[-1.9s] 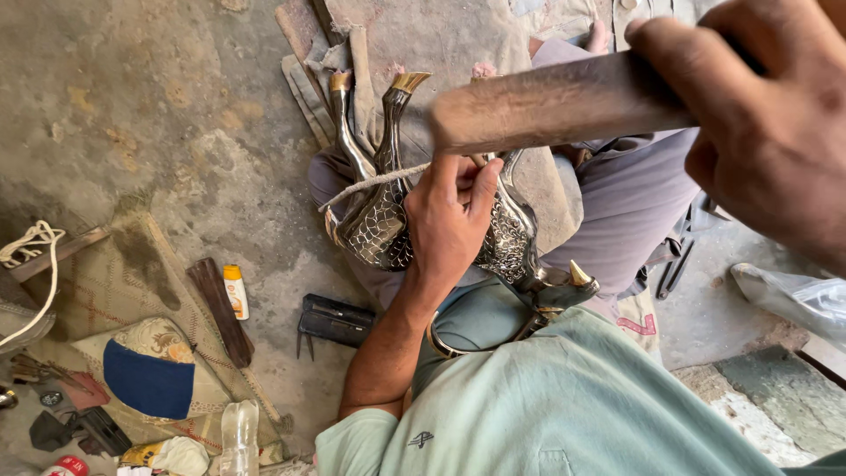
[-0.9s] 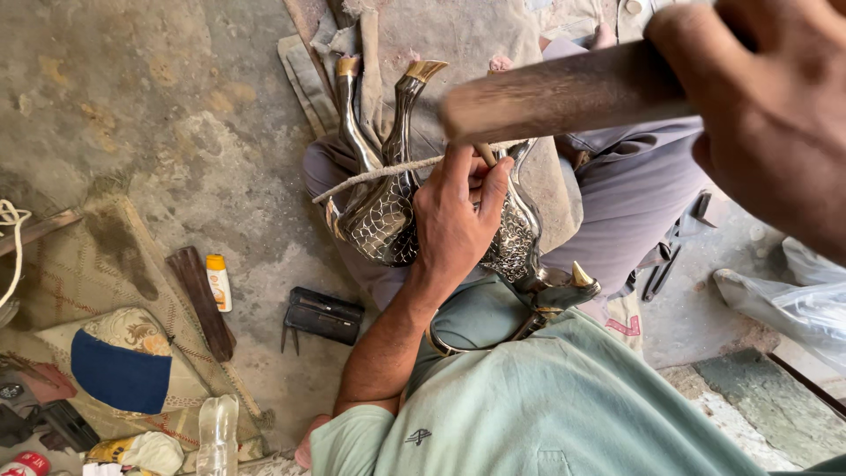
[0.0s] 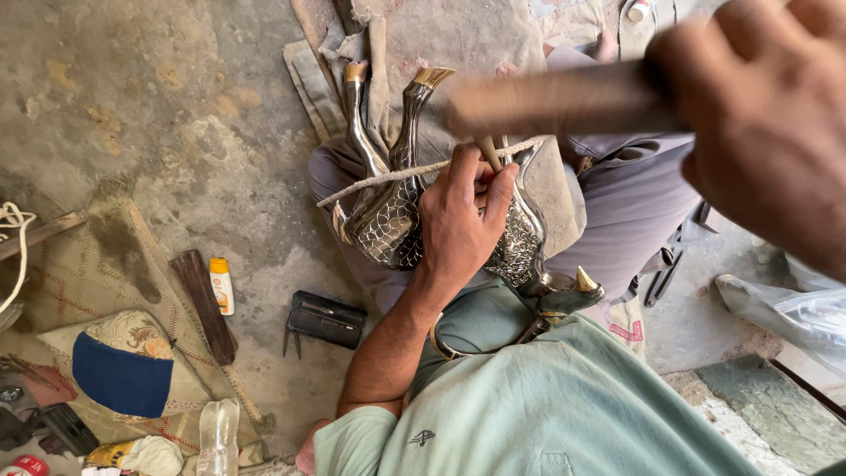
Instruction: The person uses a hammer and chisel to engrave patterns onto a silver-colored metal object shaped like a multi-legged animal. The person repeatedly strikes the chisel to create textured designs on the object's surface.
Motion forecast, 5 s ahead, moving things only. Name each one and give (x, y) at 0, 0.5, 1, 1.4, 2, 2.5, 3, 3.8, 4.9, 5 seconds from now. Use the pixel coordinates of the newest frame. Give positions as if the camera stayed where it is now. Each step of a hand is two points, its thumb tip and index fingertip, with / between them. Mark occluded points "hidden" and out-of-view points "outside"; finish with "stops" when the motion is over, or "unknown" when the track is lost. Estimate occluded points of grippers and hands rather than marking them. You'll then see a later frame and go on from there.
wooden mallet stick: (575, 99) (565, 114) (539, 84) (544, 89) (568, 106) (544, 119) (559, 127) (557, 69) (593, 99) (598, 129)
left hand: (514, 170)/(497, 156) (512, 175)/(493, 169) (510, 171)/(489, 167) (511, 172)/(488, 168) (512, 175)/(491, 164) (509, 175)/(491, 171) (504, 188)/(489, 179) (511, 167)/(494, 161) (510, 165)/(494, 156) (500, 167)/(482, 142)
right hand: (706, 99)/(680, 56) (725, 104)/(682, 35) (673, 110)/(635, 47) (667, 95)/(649, 54) (672, 87)/(647, 40) (677, 92)/(654, 44) (701, 126)/(677, 43) (671, 100)/(653, 14) (695, 95)/(680, 57) (710, 121)/(688, 71)

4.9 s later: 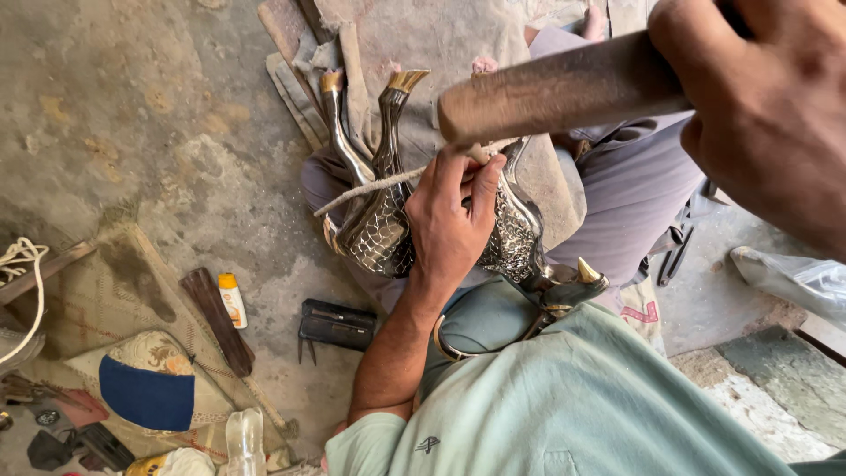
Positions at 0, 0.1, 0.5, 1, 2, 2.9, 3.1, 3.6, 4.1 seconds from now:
wooden mallet stick: (575, 87) (583, 118) (621, 187) (512, 264) (607, 230) (641, 105) (634, 119) (631, 106) (646, 123)
small metal chisel: (480, 156) (478, 150) (473, 127) (492, 44) (465, 188) (509, 150) (510, 153) (512, 153) (516, 158)
silver horned animal figurine: (443, 222) (443, 222) (443, 222) (427, 211) (442, 222) stops
white rope: (393, 180) (393, 180) (393, 180) (529, 121) (407, 190) stops
left hand: (500, 161)/(484, 152) (489, 164)/(468, 139) (464, 153)/(453, 117) (499, 74)/(484, 33) (476, 212)/(473, 176) (534, 168)/(511, 147) (533, 169)/(511, 155) (537, 169)/(515, 153) (534, 170)/(518, 147)
right hand: (687, 74)/(663, 35) (706, 100)/(674, 50) (586, 238)/(599, 203) (526, 288)/(540, 261) (572, 275)/(592, 242) (766, 132)/(795, 70) (759, 123)/(744, 82) (753, 139)/(739, 70) (766, 137)/(760, 79)

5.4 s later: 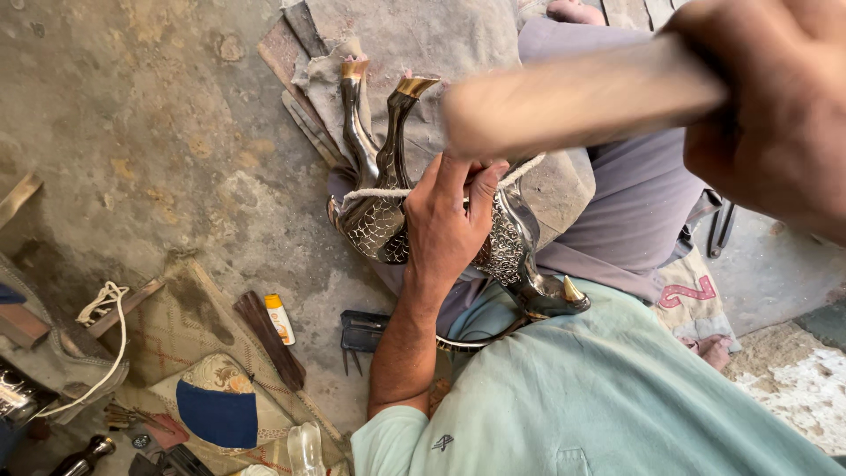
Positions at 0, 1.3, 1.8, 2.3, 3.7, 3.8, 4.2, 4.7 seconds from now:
wooden mallet stick: (588, 97) (590, 42) outside outside (586, 25) outside (573, 24) (600, 11)
small metal chisel: (484, 163) (461, 127) (472, 118) (474, 124) (482, 121) (479, 120) (480, 117) (483, 123)
left hand: (504, 169)/(485, 144) (494, 128)/(468, 109) (497, 128)/(477, 114) (495, 134)/(474, 112) (505, 131)/(484, 117) (506, 131)/(480, 110) (508, 131)/(484, 117) (508, 137)/(486, 110)
right hand: (717, 94)/(674, 36) (750, 34)/outside (722, 12)/outside outside (714, 10)/outside (716, 6)/outside (712, 17)/outside (719, 15)/outside

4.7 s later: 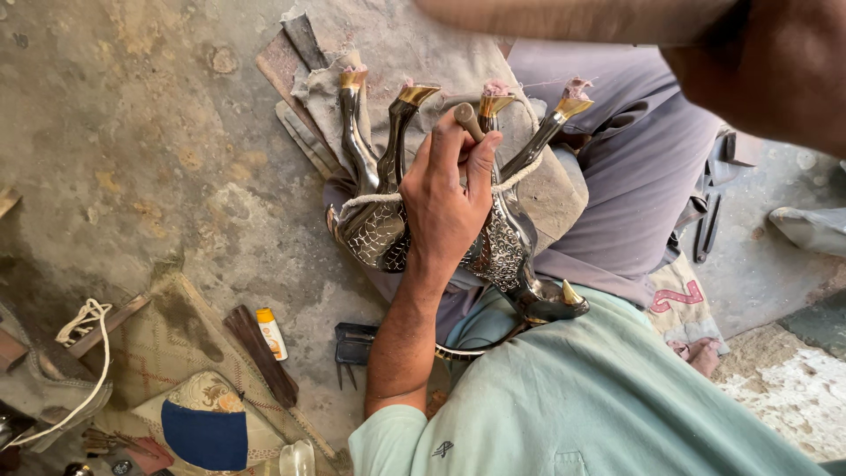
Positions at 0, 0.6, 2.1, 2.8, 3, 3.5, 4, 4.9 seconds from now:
wooden mallet stick: (582, 19) (573, 27) (681, 126) (650, 113) (661, 71) (484, 96) (497, 120) (564, 66)
small metal chisel: (472, 126) (478, 123) (356, 237) (427, 209) (438, 201) (437, 190) (443, 191) (446, 193)
left hand: (496, 138)/(475, 112) (500, 140)/(479, 113) (391, 240)/(366, 225) (455, 214)/(429, 196) (458, 210)/(432, 189) (457, 199)/(431, 178) (460, 199)/(436, 179) (463, 203)/(442, 185)
right hand: (692, 22)/(681, 5) (708, 44)/(704, 28) (651, 153)/(670, 148) (624, 165)/(646, 127) (633, 146)/(639, 88) (578, 88)/(514, 71) (584, 81)/(525, 64) (580, 109)/(539, 43)

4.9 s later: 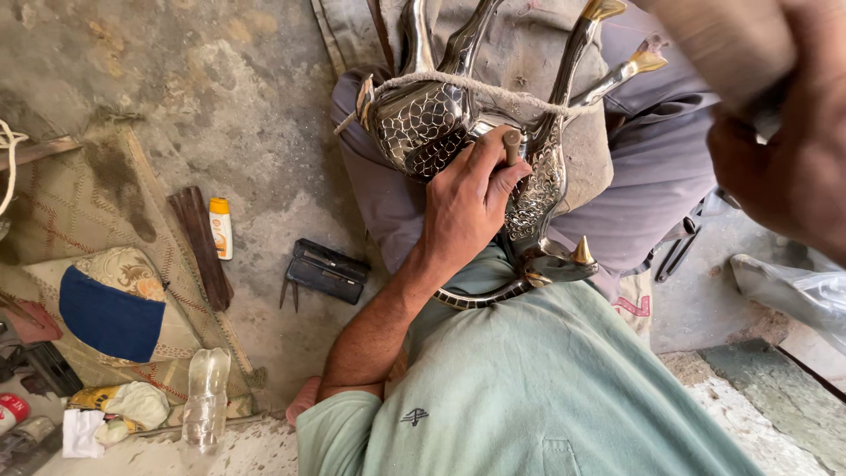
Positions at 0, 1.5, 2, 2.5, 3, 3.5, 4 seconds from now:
wooden mallet stick: (734, 53) (670, 92) (621, 128) (692, 100) (769, 83) (649, 111) (616, 148)
small metal chisel: (513, 148) (510, 165) (513, 179) (511, 178) (512, 179) (512, 179) hidden
left hand: (526, 166)/(512, 138) (524, 178)/(514, 147) (526, 182)/(514, 158) (525, 189)/(515, 162) (523, 187)/(512, 166) (526, 187)/(517, 165) (528, 188)/(521, 167)
right hand: (716, 109)/(727, 14) (726, 112)/(716, 71) (707, 126)/(715, 82) (719, 124)/(718, 83) (709, 125)/(703, 89) (714, 134)/(702, 87) (717, 130)/(713, 83)

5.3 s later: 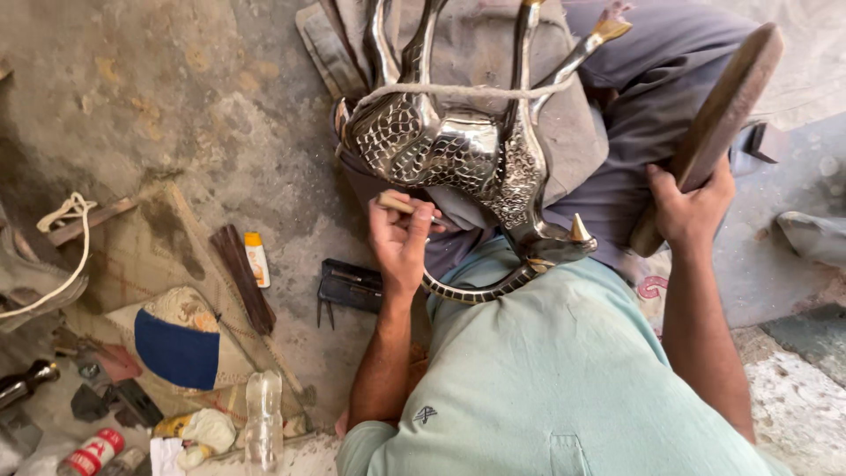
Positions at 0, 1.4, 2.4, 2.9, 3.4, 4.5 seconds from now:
wooden mallet stick: (709, 136) (730, 118) (636, 133) (725, 127) (697, 102) (698, 238)
small metal chisel: (403, 208) (532, 151) (531, 149) (508, 163) (522, 165) (564, 215)
left hand: (422, 205)/(406, 192) (545, 171)/(540, 137) (544, 164)/(527, 140) (528, 178)/(513, 148) (535, 182)/(528, 149) (537, 198)/(573, 195)
right hand: (659, 168)/(687, 145) (718, 152)/(758, 133) (732, 166)/(729, 132) (698, 172)/(726, 158) (715, 147)/(725, 124) (677, 183)/(716, 172)

